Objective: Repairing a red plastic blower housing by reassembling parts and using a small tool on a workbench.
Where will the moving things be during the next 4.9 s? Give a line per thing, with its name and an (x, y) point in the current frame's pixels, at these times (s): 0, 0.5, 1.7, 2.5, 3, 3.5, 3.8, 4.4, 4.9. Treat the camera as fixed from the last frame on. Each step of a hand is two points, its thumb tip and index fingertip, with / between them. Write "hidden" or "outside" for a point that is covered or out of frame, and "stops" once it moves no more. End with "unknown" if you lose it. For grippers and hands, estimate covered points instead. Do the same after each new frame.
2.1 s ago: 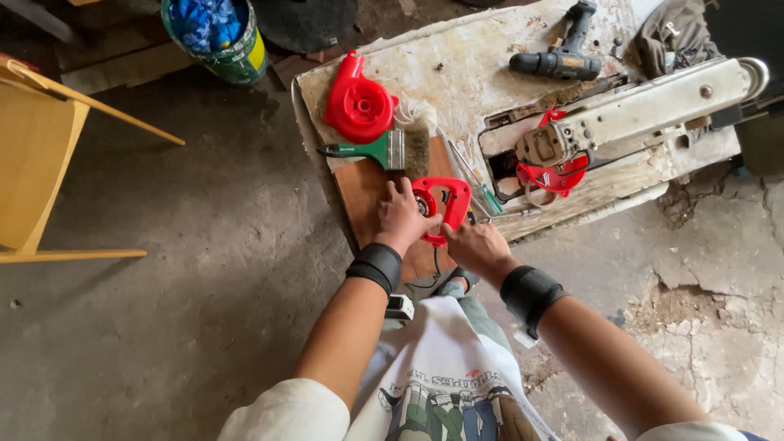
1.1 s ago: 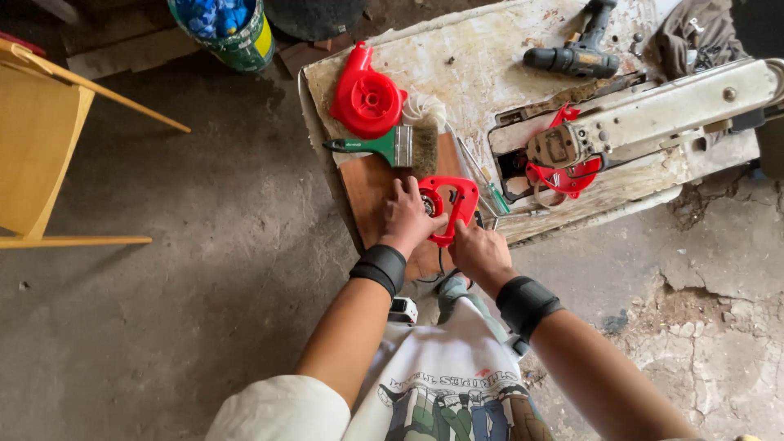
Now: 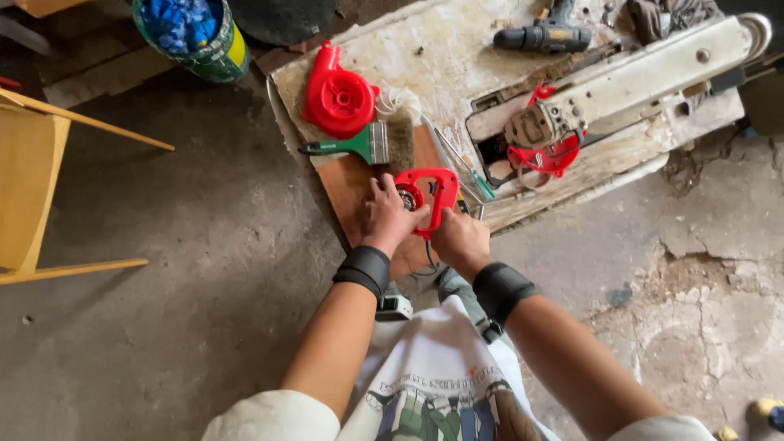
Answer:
left hand: (427, 208)/(388, 175) (425, 220)/(390, 189) (408, 264)/(352, 245) (391, 285)/(343, 275) (355, 334)/(346, 351) (358, 317)/(341, 303) (364, 314)/(350, 304) (358, 326)/(348, 321) (344, 385)/(340, 385)
right hand: (435, 228)/(443, 225) (469, 234)/(474, 229) (566, 148)/(576, 147) (592, 158)/(586, 160) (606, 184)/(598, 188) (618, 207)/(610, 209) (625, 222)/(617, 227) (621, 223)/(613, 227) (610, 174)/(598, 172)

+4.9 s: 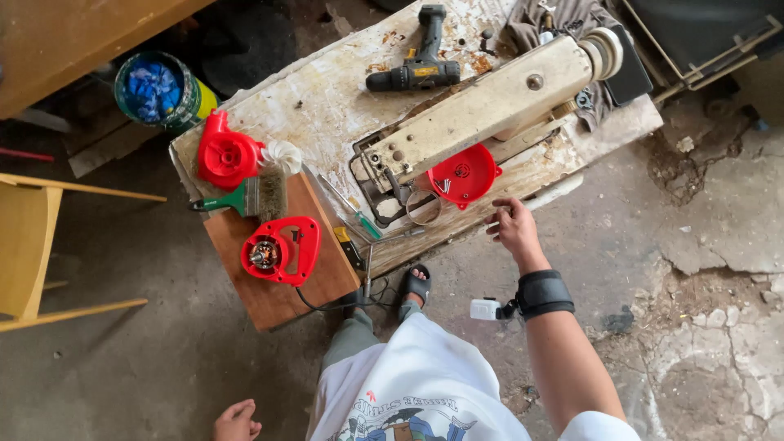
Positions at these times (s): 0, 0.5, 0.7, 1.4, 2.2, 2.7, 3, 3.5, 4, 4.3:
left hand: (252, 406)/(253, 404) (255, 399)/(257, 398) (257, 391)/(260, 391) (241, 331)/(241, 326) (239, 352)/(240, 352) (250, 373)/(252, 370) (244, 370)/(246, 368) (253, 403)/(255, 403) (249, 404)/(250, 405) (254, 394)/(255, 391)
right hand: (500, 206)/(493, 203) (497, 181)/(499, 188) (499, 191)/(500, 197) (512, 213)/(511, 219) (494, 192)/(495, 193) (490, 185)/(490, 183) (465, 184)/(459, 169) (454, 189)/(446, 183) (456, 185)/(457, 182) (467, 188)/(466, 182)

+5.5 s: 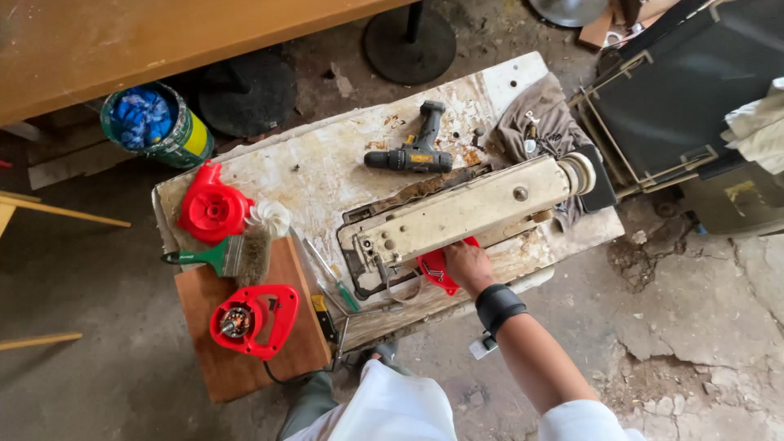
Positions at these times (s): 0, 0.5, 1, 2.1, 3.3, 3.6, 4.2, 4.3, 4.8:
red motor housing with handle: (254, 320) (254, 320) (254, 320) (260, 303) (256, 298) stops
right hand: (449, 253)/(446, 249) (434, 255)/(443, 244) (440, 252)/(445, 252) (457, 261)/(459, 253) (455, 263)/(458, 255) (461, 256)/(475, 238) (470, 256)/(477, 252) (467, 255)/(478, 251) (456, 268)/(467, 265)

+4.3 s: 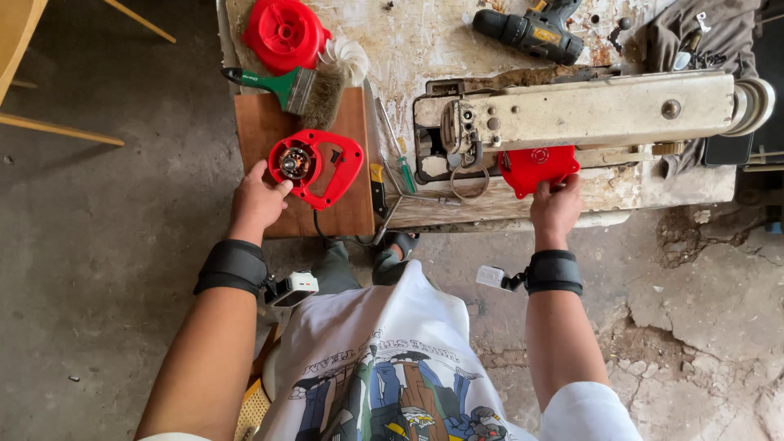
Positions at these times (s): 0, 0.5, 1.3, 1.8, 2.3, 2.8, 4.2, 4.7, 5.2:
red flat blower cover half: (539, 167) (526, 172) (540, 178) (553, 175) (554, 171) (558, 181) (553, 183) (542, 212) (420, 215)
left hand: (289, 184)/(264, 160) (289, 182)/(266, 158) (300, 185)/(287, 169) (303, 182)/(285, 160) (301, 189)/(285, 168) (302, 189)/(288, 169) (294, 181)/(273, 165) (281, 192)/(272, 175) (241, 182)/(245, 169)
right hand: (546, 180)/(559, 179) (532, 191)/(544, 190) (528, 199)/(546, 198) (528, 194)/(556, 195) (530, 196)/(557, 197) (536, 202)/(564, 199) (536, 215)/(562, 208) (563, 236)/(559, 240) (489, 235)/(487, 236)

